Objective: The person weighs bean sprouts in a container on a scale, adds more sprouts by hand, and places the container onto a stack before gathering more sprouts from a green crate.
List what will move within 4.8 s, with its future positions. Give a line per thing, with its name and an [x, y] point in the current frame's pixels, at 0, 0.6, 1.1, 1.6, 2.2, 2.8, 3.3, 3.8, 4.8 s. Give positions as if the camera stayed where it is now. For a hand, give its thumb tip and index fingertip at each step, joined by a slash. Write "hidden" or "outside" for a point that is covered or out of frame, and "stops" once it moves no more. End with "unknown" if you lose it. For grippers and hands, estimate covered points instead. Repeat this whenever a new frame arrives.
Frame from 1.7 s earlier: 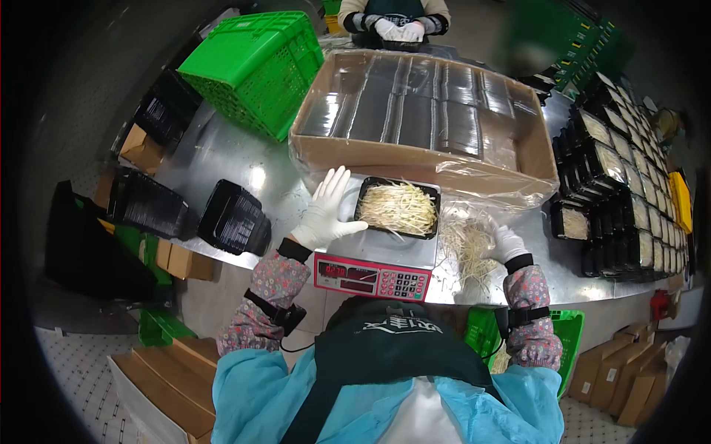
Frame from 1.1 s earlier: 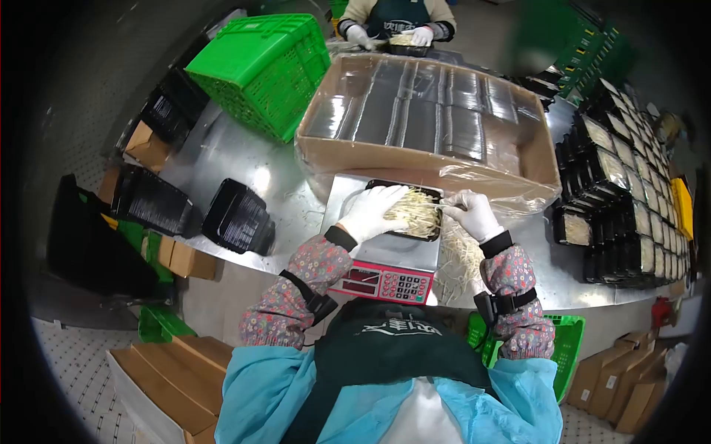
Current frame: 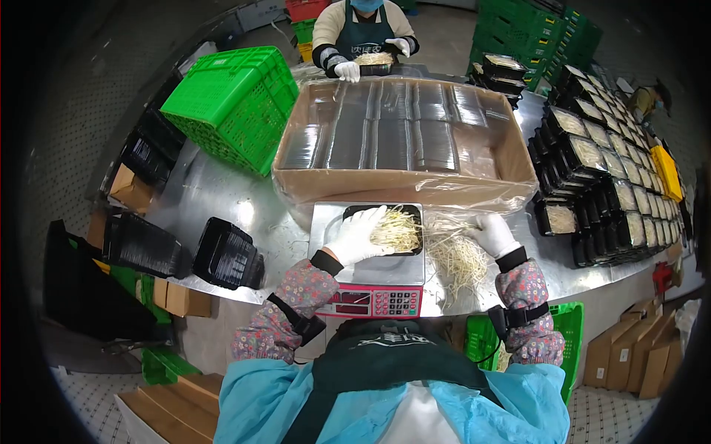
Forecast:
black plastic tray: [384, 230] [384, 230] [384, 230] [384, 230] [384, 230] [384, 230] [384, 230] [381, 237] [416, 245]
clear plastic lid: hidden hidden hidden hidden [434, 162] [443, 164] [385, 224] [381, 236] [418, 243]
left hand: [386, 248]/[381, 206] [395, 236]/[392, 210] [393, 238]/[393, 221] [393, 229]/[391, 209] [342, 233]/[343, 219] [330, 222]/[336, 212] [342, 213]/[346, 198] [352, 219]/[352, 213] [382, 250]/[374, 247]
right hand: [466, 233]/[472, 229] [406, 214]/[418, 183] [375, 229]/[398, 205] [444, 170]/[442, 159] [443, 167]/[442, 161] [459, 165]/[460, 161] [436, 240]/[419, 230] [411, 213]/[411, 211] [453, 248]/[460, 241]

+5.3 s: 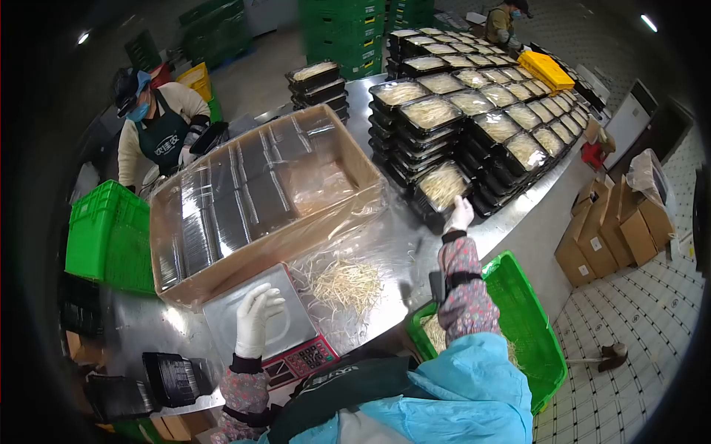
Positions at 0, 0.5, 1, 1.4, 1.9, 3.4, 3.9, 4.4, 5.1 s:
black plastic tray: [159, 379] [159, 379] [158, 378] [146, 304] [370, 269] stops
left hand: [262, 296]/[268, 286] [178, 356]/[166, 354] [171, 388]/[168, 388] [157, 325]/[155, 324] [362, 294]/[372, 277] [443, 338]/[420, 323] [464, 322]/[463, 296] [475, 314]/[461, 309] [478, 322]/[459, 320]
right hand: [455, 195]/[457, 192] [401, 218]/[403, 216] [315, 299]/[300, 276] [347, 279]/[349, 253] [529, 383]/[546, 375] [474, 376]/[494, 364] [490, 343]/[499, 336] [480, 320]/[480, 315] [490, 324]/[489, 318]

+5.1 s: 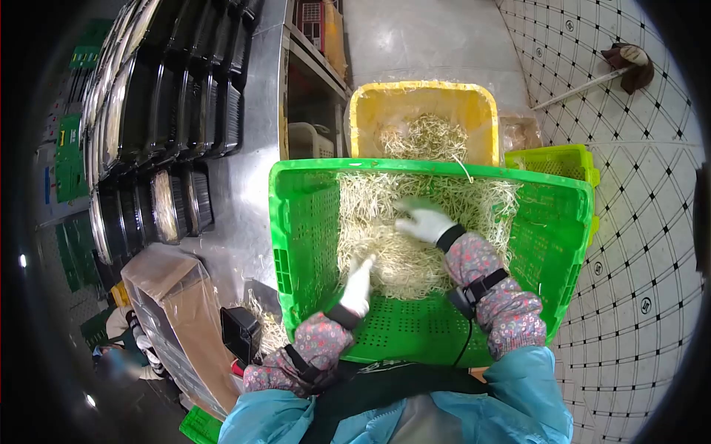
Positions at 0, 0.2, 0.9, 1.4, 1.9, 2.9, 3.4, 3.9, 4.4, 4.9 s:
handful of bean sprouts: hidden hidden hidden hidden hidden hidden hidden [405, 212] [397, 224] [411, 257]
left hand: [372, 248]/[364, 249] [370, 195]/[348, 178] [386, 294]/[376, 248] [375, 284]/[382, 258] [388, 254]/[407, 212] [391, 267]/[384, 232] [381, 249]/[381, 251] [310, 308]/[320, 279] [217, 368]/[208, 365] [236, 352]/[238, 346]
right hand: [396, 226]/[394, 207] [396, 197]/[399, 180] [414, 282]/[396, 250] [441, 226]/[444, 211] [427, 269]/[429, 215] [431, 215]/[435, 186] [394, 283]/[402, 227] [406, 240]/[416, 195] [408, 244]/[417, 207] [422, 272]/[422, 220]

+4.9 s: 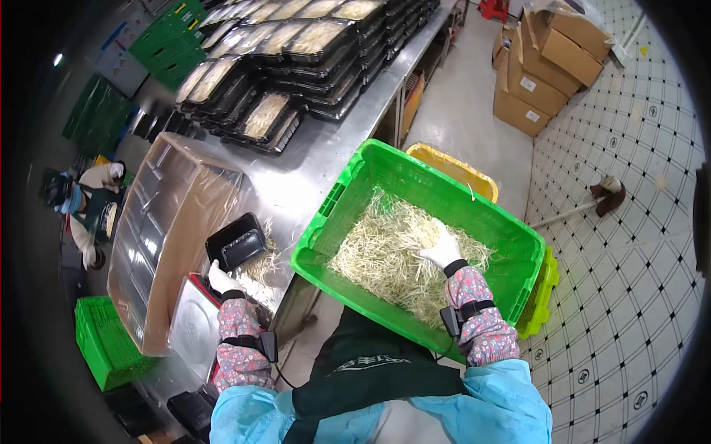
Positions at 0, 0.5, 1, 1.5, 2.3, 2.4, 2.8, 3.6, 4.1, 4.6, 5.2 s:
black plastic tray: [237, 242] [236, 246] [188, 315] [182, 322] [179, 322] [180, 321] [174, 326] [173, 317] [178, 318] stops
handful of bean sprouts: [420, 233] [268, 247] [186, 322] [180, 328] [178, 319] [179, 318] [175, 322] [175, 319] [180, 314] stops
loose bunch of bean sprouts: [261, 260] [261, 260] [261, 260] [261, 260] [261, 260] [261, 260] [261, 260] [261, 260] [261, 260] [251, 247] [245, 232]
left hand: [214, 259]/[218, 257] [243, 254]/[222, 230] [182, 329]/[168, 325] [181, 331]/[169, 320] [191, 325]/[172, 309] [191, 323]/[174, 308] [183, 331]/[160, 314] [180, 325]/[165, 313] [183, 325]/[162, 316] [245, 286]/[223, 242] [239, 265]/[238, 260]
right hand: [419, 251]/[433, 218] [287, 255]/[283, 229] [195, 325]/[180, 314] [195, 332]/[176, 317] [195, 307]/[182, 295] [193, 305]/[189, 296] [151, 296]/[153, 294] [171, 319]/[165, 311] [230, 310]/[211, 295] [261, 254]/[235, 220] [238, 220]/[241, 212]

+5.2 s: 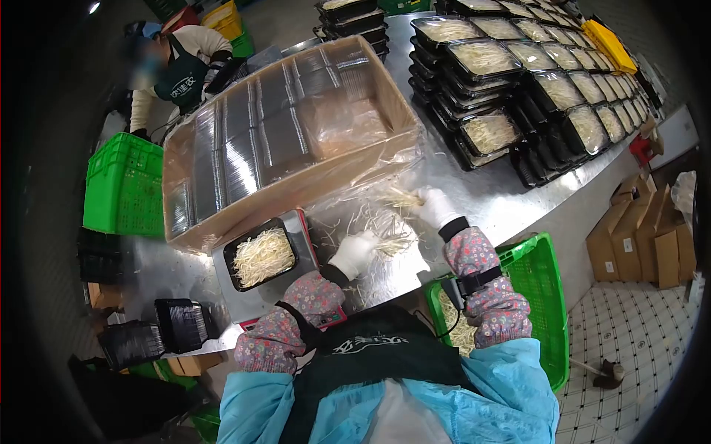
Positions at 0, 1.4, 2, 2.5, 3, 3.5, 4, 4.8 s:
loose bunch of bean sprouts: [394, 218] [382, 236] [379, 224] [242, 257] [268, 252] stops
left hand: [374, 250]/[376, 244] [366, 259]/[364, 239] [278, 302]/[274, 284] [220, 271]/[206, 252] [252, 265]/[244, 246] [190, 277]/[185, 261] [238, 285]/[226, 266] [238, 278]/[220, 253]
right hand: [409, 210]/[413, 202] [398, 236]/[396, 207] [379, 230]/[385, 215] [249, 260]/[239, 243] [289, 239]/[295, 232] [373, 228]/[368, 202] [301, 248]/[289, 221] [272, 282]/[274, 266]

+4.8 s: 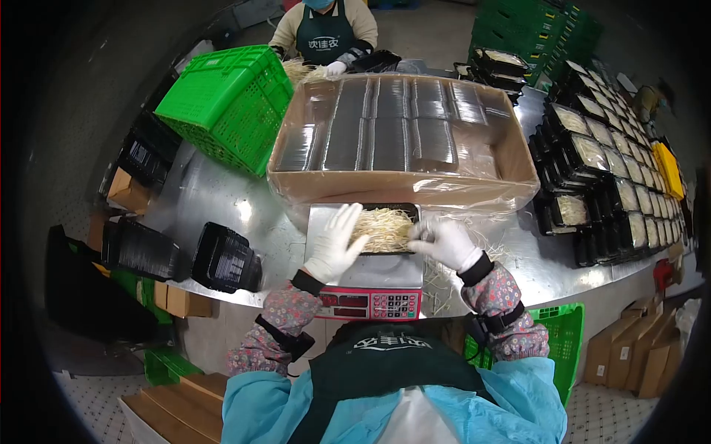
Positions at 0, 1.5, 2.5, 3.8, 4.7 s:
black plastic tray: [381, 230] [381, 230] [381, 230] [381, 233] [577, 209]
clear plastic lid: hidden hidden [361, 216] [381, 231] [580, 208]
handful of bean sprouts: [381, 230] [381, 230] [381, 230] [379, 234] [577, 208]
loose bunch of bean sprouts: [383, 228] [383, 228] [383, 228] [379, 233] [578, 208]
left hand: [363, 238]/[356, 206] [394, 246]/[391, 215] [314, 208]/[316, 189] [347, 247]/[347, 247] [425, 240]/[427, 230]
right hand: [410, 253]/[413, 240] [396, 208]/[402, 191] [413, 246]/[398, 232] [416, 242]/[425, 243] [583, 223]/[585, 222]

